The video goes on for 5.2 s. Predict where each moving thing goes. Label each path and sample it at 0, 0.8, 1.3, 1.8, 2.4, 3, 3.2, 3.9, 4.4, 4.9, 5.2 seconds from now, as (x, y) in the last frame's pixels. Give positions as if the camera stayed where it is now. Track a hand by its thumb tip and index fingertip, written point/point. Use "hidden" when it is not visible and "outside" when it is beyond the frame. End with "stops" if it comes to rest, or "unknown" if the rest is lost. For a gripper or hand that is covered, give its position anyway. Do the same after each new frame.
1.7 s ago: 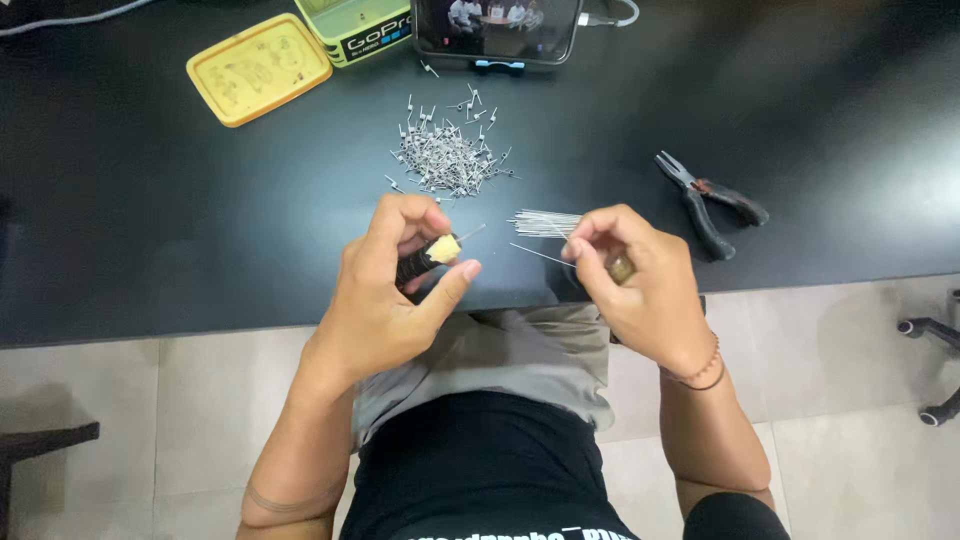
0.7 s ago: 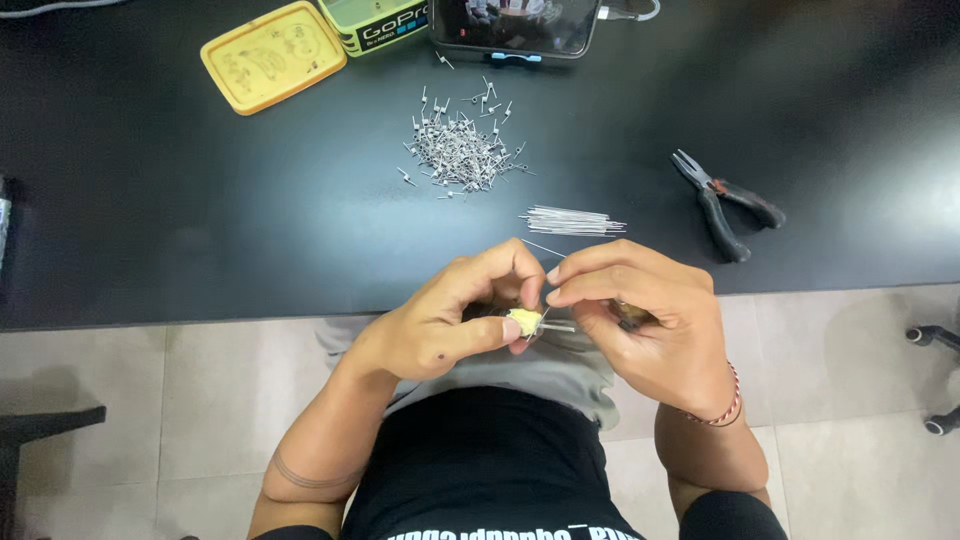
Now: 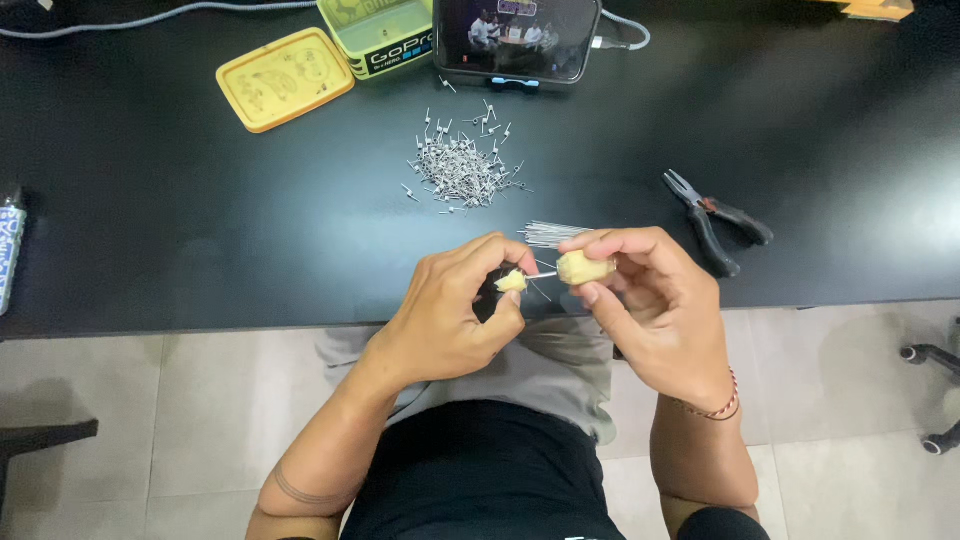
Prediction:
black-handled coiling tool with yellow tip and metal rod: (507, 282) (530, 295) (530, 283) (532, 281) (521, 276) (473, 203) (458, 180) (479, 209) (457, 154) (521, 339) (521, 339)
wooden winding handle with yellow end: (586, 267) (574, 289) (573, 283) (570, 275) (564, 270) hidden hidden hidden (646, 313) (637, 333) (635, 334)
thin metal wire piece: (540, 291) (548, 281) (547, 279) (545, 279) (540, 270) hidden hidden hidden hidden hidden hidden
thin metal wire piece: (546, 264) (546, 264) (546, 264) (546, 264) (546, 264) (546, 264) (553, 265) (538, 311) (581, 272) (553, 339) (542, 344)
left hand: (508, 300)/(527, 276) (532, 308)/(544, 271) (536, 289)/(552, 265) (530, 287)/(565, 253) (521, 290)/(527, 258) (439, 206)/(450, 164) (441, 198)/(444, 156) (499, 221)/(477, 177) (489, 198)/(433, 130) (528, 345)/(529, 328) (529, 345)/(526, 334)
right hand: (587, 286)/(594, 259) (583, 261)/(593, 303) (579, 243)/(585, 307) (585, 234)/(581, 297) (576, 256)/(566, 265) (618, 258)/(602, 233) (567, 296)/(569, 272) (556, 318)/(551, 321) (601, 282)/(597, 289) (579, 306)/(557, 315) (574, 309)/(558, 322)

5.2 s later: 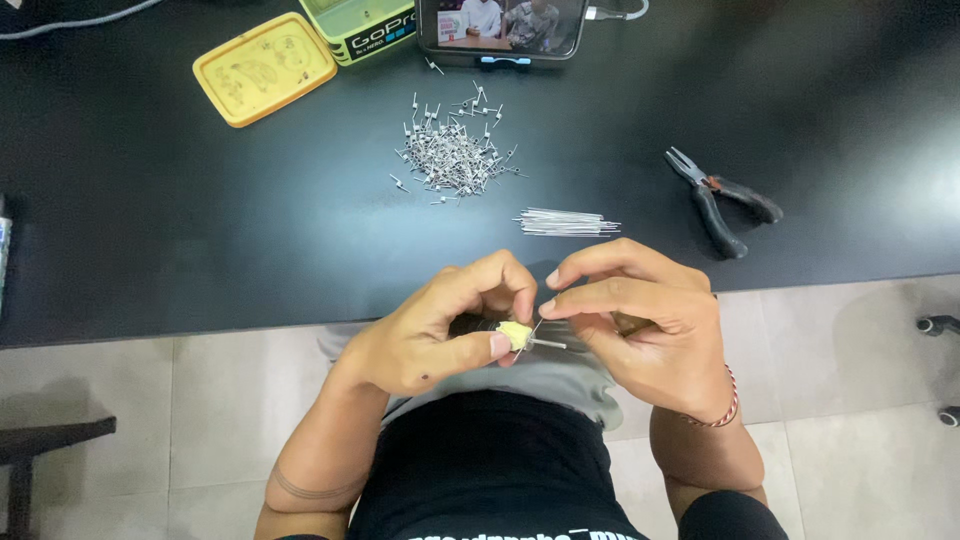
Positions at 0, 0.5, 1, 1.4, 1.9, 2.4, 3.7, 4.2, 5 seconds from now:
black-handled coiling tool with yellow tip and metal rod: (509, 333) (513, 327) (493, 273) (503, 274) (513, 278) (515, 274) (513, 259) (513, 276) (513, 311)
wooden winding handle with yellow end: (630, 322) (632, 320) (584, 267) (577, 258) (565, 270) (565, 268) (558, 251) (585, 266) (640, 297)
thin metal wire piece: (528, 339) (532, 333) (529, 283) (535, 282) (533, 290) (537, 291) (534, 253) hidden hidden
left hand: (517, 340)/(514, 327) (520, 335)/(520, 322) (494, 290)/(514, 269) (508, 286)/(526, 264) (522, 294)/(524, 270) (522, 287)/(521, 264) (516, 271)/(511, 249) (424, 179)/(438, 128) (513, 310)/(524, 291)
right hand: (566, 298)/(549, 313) (574, 294)/(555, 310) (605, 290)/(578, 283) (581, 276)/(583, 236) (559, 276)/(570, 260) (553, 277)/(571, 257) (568, 228)/(564, 267) (581, 240)/(571, 228) (577, 275)/(569, 269)

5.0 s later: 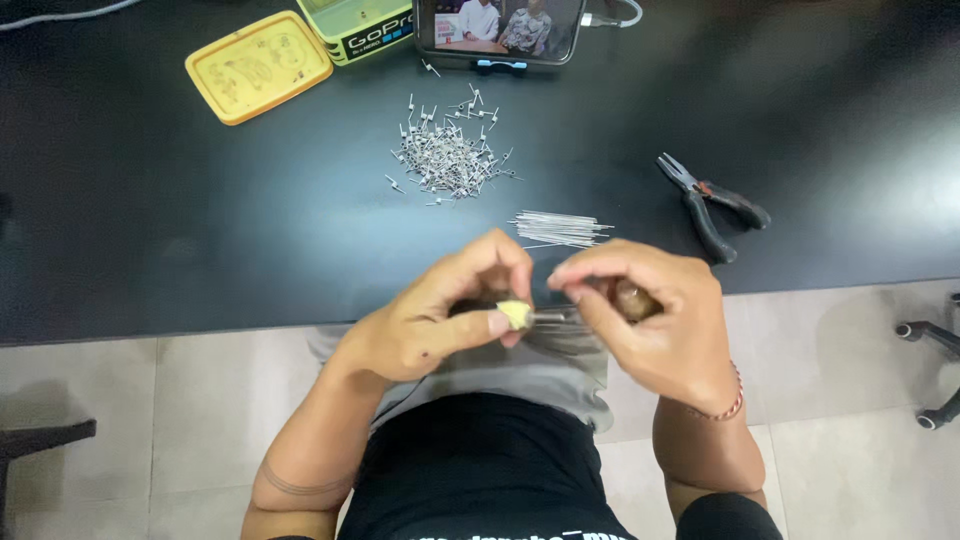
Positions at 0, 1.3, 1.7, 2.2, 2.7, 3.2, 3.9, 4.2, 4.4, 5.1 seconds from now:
black-handled coiling tool with yellow tip and metal rod: (509, 314) (506, 276) (514, 278) (537, 282) (528, 274) (521, 268) (506, 248) (486, 187) (477, 158) (510, 333)
wooden winding handle with yellow end: (633, 300) (591, 264) (565, 270) (578, 277) (565, 267) (559, 261) (579, 235) (593, 255) (600, 266) (637, 318)
thin metal wire piece: hidden (542, 282) (545, 290) (549, 282) (540, 272) (533, 265) (528, 244) hidden hidden hidden
left hand: (509, 313)/(520, 294) (523, 295)/(529, 266) (528, 291)/(534, 270) (531, 291)/(572, 257) (525, 283)/(564, 244) (515, 275)/(561, 230) (514, 271)/(507, 234) (405, 182)/(433, 141) (410, 182)/(447, 123) (519, 335)/(520, 324)
right hand: (572, 278)/(564, 272) (589, 284)/(611, 249) (582, 275)/(578, 264) (605, 247)/(589, 302) (594, 236)/(597, 299) (582, 237)/(558, 242) (576, 253)/(578, 228) (575, 249)/(571, 243) (576, 246)/(576, 248) (585, 289)/(558, 302)

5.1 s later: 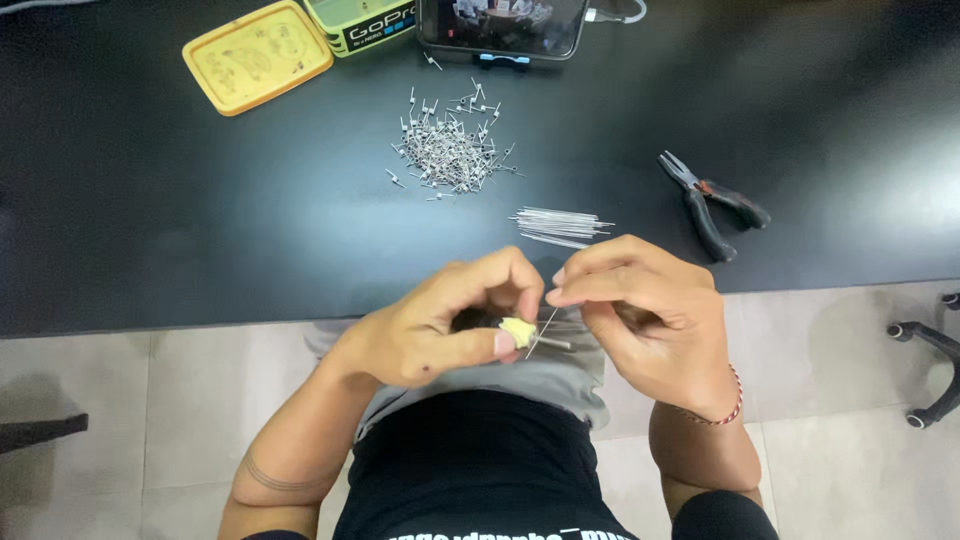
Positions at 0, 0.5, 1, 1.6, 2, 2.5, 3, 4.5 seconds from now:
black-handled coiling tool with yellow tip and metal rod: (511, 330) (513, 323) (501, 271) (514, 268) (526, 279) (523, 271) (530, 270) (524, 258)
wooden winding handle with yellow end: (638, 316) (634, 316) (595, 255) (567, 259) (570, 276) (569, 268) (570, 266) (567, 248)
thin metal wire piece: (542, 332) (534, 329) (537, 279) (542, 277) (545, 256) (545, 267) (545, 267) (540, 248)
left hand: (520, 332)/(521, 321) (524, 332)/(522, 320) (509, 288)/(526, 265) (529, 283)/(533, 261) (529, 295)/(524, 263) (527, 278)/(521, 262) (532, 280)/(553, 244) (520, 267)/(513, 263)
right hand: (586, 287)/(559, 299) (577, 283)/(554, 302) (603, 273)/(580, 269) (575, 273)/(586, 224) (571, 262)/(588, 285) (576, 248)/(589, 279) (584, 226)/(579, 284) (573, 234)/(561, 255)

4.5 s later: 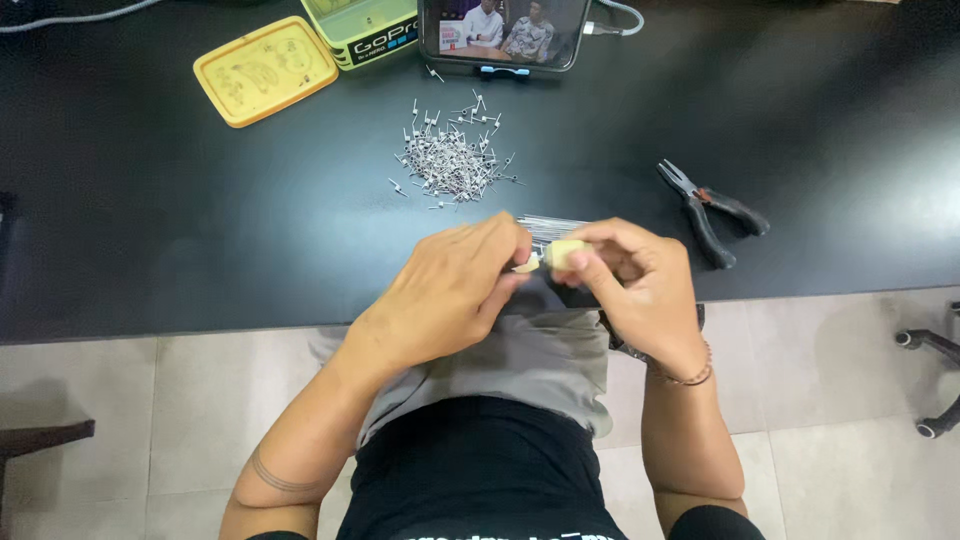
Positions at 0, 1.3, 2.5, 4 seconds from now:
black-handled coiling tool with yellow tip and metal rod: (525, 264) (513, 333) (506, 278) (520, 271)
wooden winding handle with yellow end: (569, 255) (635, 319) (587, 266) (563, 267)
thin metal wire piece: hidden (545, 339) (537, 282) (534, 282)
left hand: (521, 273)/(514, 270) (520, 342)/(520, 322) (523, 292)/(526, 270) (520, 277)/(536, 257)
right hand: (574, 241)/(562, 262) (578, 293)/(559, 308) (590, 284)/(605, 247) (560, 281)/(580, 260)

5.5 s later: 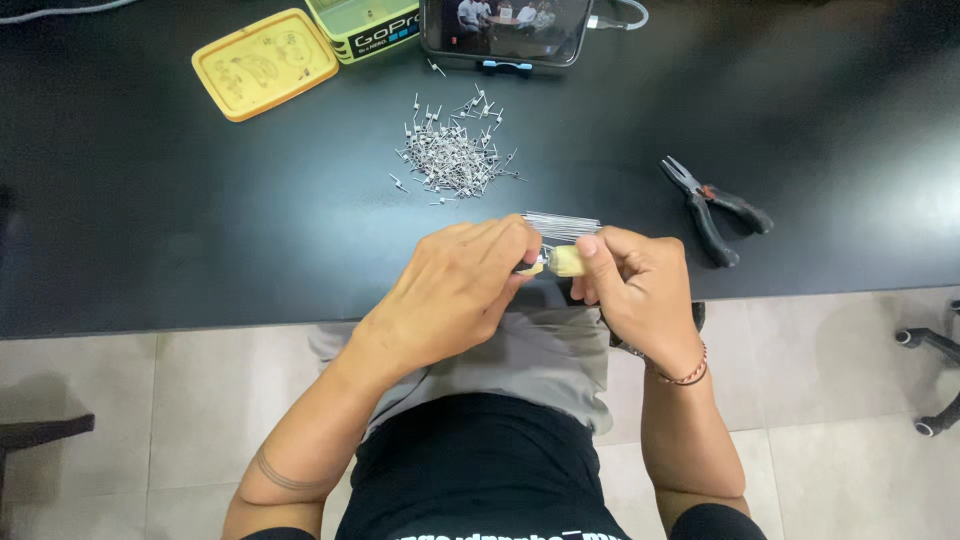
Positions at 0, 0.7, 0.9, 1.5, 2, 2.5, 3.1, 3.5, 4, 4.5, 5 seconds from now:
black-handled coiling tool with yellow tip and metal rod: (530, 267) (473, 203) (446, 162) (480, 257) (511, 300) (525, 327) (511, 272) (519, 276) (531, 282) (532, 273) (535, 271)
wooden winding handle with yellow end: (570, 261) (623, 245) (623, 252) (621, 272) (648, 301) (637, 325) (597, 276) (580, 265) (574, 276) (574, 270) (577, 268)
thin metal wire piece: hidden hidden hidden hidden hidden (545, 335) (545, 284) (552, 285) (552, 254) (553, 267) (553, 265)
left hand: (526, 271)/(524, 263) (496, 233)/(477, 188) (466, 210)/(422, 124) (513, 273)/(490, 241) (514, 309)/(522, 285) (534, 331)/(535, 321) (513, 290)/(535, 267) (521, 289)/(542, 266) (538, 294)/(528, 266) (535, 281)/(530, 260) (530, 277)/(548, 253)
right hand: (580, 238)/(574, 279) (623, 245)/(610, 203) (573, 261)/(573, 251) (598, 248)/(593, 255) (590, 277)/(579, 263) (581, 300)/(566, 314) (590, 298)/(563, 275) (588, 281)/(593, 244) (579, 264)/(597, 284) (577, 256)/(583, 268) (591, 239)/(604, 299)

